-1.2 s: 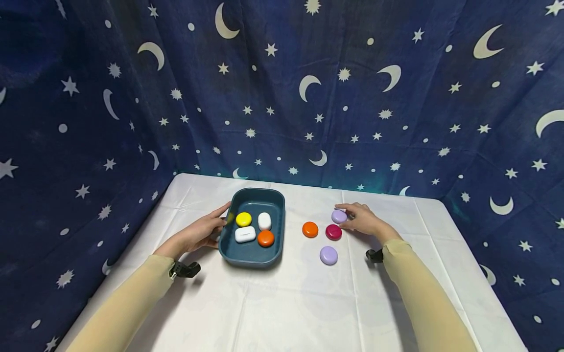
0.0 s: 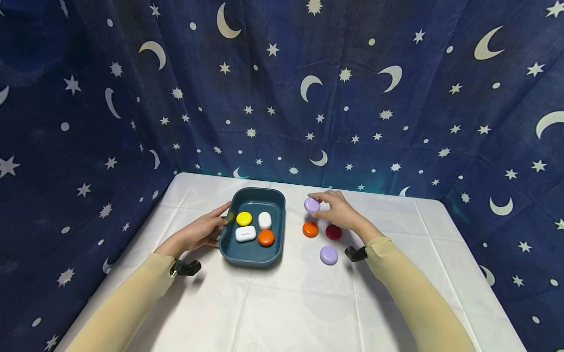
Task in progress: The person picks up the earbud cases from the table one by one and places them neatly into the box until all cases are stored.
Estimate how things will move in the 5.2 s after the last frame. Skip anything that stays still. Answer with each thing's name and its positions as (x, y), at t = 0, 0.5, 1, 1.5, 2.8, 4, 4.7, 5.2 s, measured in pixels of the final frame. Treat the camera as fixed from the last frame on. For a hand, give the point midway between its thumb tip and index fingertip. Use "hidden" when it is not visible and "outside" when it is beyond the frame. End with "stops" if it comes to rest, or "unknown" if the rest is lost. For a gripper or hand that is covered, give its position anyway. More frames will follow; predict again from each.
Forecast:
round lavender earbud case: (312, 204) (292, 207) (274, 214) (259, 230) (250, 252) stops
right hand: (312, 206) (292, 209) (273, 217) (258, 232) (294, 211) (333, 230) stops

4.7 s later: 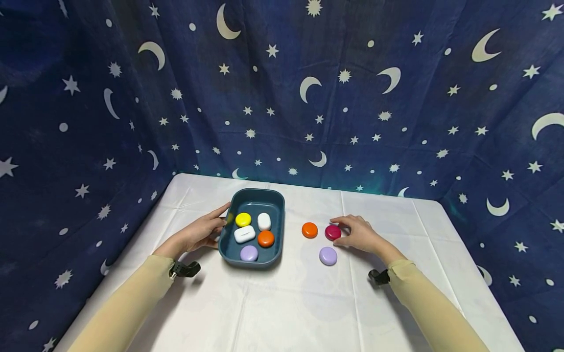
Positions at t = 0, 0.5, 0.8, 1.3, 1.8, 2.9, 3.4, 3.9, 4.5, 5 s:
round magenta earbud case: (332, 232) (332, 232) (333, 231) (332, 232) (327, 224) (281, 209) (270, 209) (272, 217) stops
right hand: (334, 234) (334, 234) (333, 234) (333, 234) (326, 226) (281, 211) (269, 212) (272, 209) (288, 204) (304, 211)

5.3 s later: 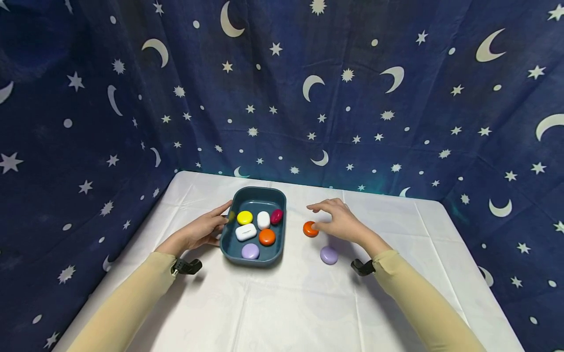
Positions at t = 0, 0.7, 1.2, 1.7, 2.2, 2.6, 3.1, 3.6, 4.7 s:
round lavender earbud case: (329, 255) (329, 255) (329, 255) (329, 255) (329, 254) (329, 254) (317, 236) (296, 222) (274, 215)
right hand: (312, 217) (327, 247) (331, 256) (329, 258) (329, 258) (328, 258) (317, 239) (297, 224) (272, 216)

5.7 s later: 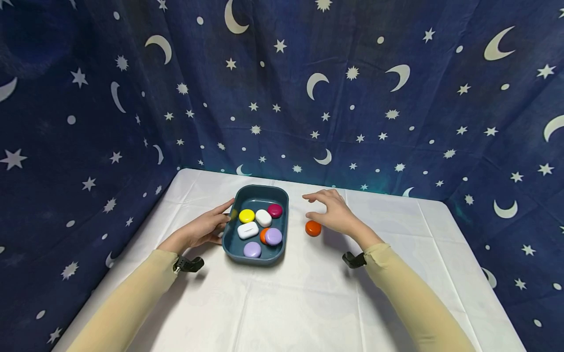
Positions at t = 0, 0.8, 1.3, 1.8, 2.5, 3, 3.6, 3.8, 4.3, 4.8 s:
round orange earbud case: (313, 228) (313, 228) (313, 228) (313, 228) (314, 228) (309, 214) (287, 206) (281, 207) (273, 221) (274, 223)
right hand: (306, 207) (316, 216) (316, 224) (314, 228) (312, 231) (309, 216) (286, 207) (280, 209) (278, 211) (297, 209)

